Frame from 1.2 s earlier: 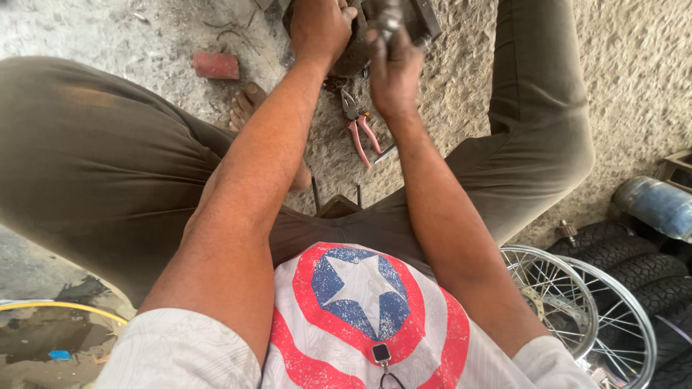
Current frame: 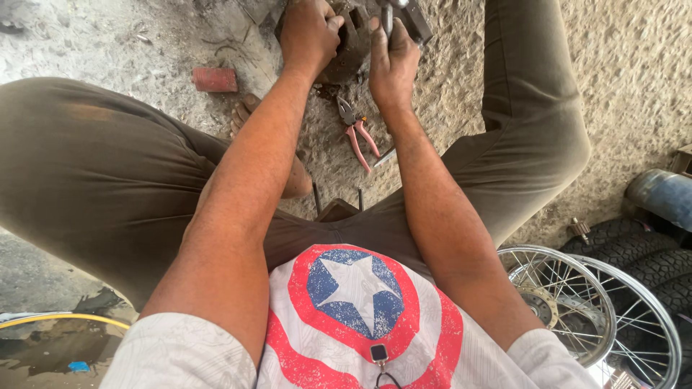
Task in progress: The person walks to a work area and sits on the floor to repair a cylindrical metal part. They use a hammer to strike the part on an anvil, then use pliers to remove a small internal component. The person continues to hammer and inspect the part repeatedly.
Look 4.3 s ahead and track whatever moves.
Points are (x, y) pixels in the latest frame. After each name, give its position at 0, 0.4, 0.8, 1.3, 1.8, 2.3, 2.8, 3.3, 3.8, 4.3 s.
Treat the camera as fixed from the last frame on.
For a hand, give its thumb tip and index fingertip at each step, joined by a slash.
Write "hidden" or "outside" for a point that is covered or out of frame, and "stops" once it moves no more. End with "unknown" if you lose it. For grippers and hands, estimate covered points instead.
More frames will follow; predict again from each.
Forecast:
ball-peen hammer: (387, 15) (373, 31) (382, 33) (367, 28) (392, 23) (380, 21) (395, 16) (399, 8) (371, 23) (384, 22)
right hand: (373, 17)/(368, 31) (361, 33)/(362, 38) (365, 28)/(364, 24) (364, 31)/(364, 31) (374, 15)/(373, 27) (371, 23)/(370, 28) (373, 6)/(369, 9) (382, 3)/(375, 11) (364, 20)/(364, 31) (373, 26)/(372, 34)

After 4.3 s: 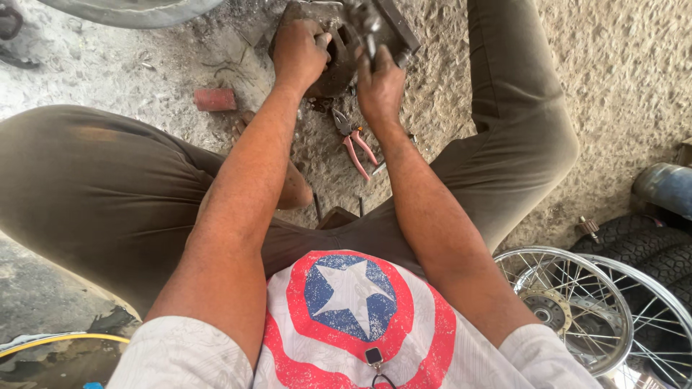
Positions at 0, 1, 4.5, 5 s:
slotted metal anvil block: (329, 59) (329, 59) (329, 59) (345, 64)
left hand: (343, 18)/(337, 26) (380, 100)/(376, 85) unknown
right hand: (359, 41)/(359, 48) (397, 25)/(387, 1) unknown

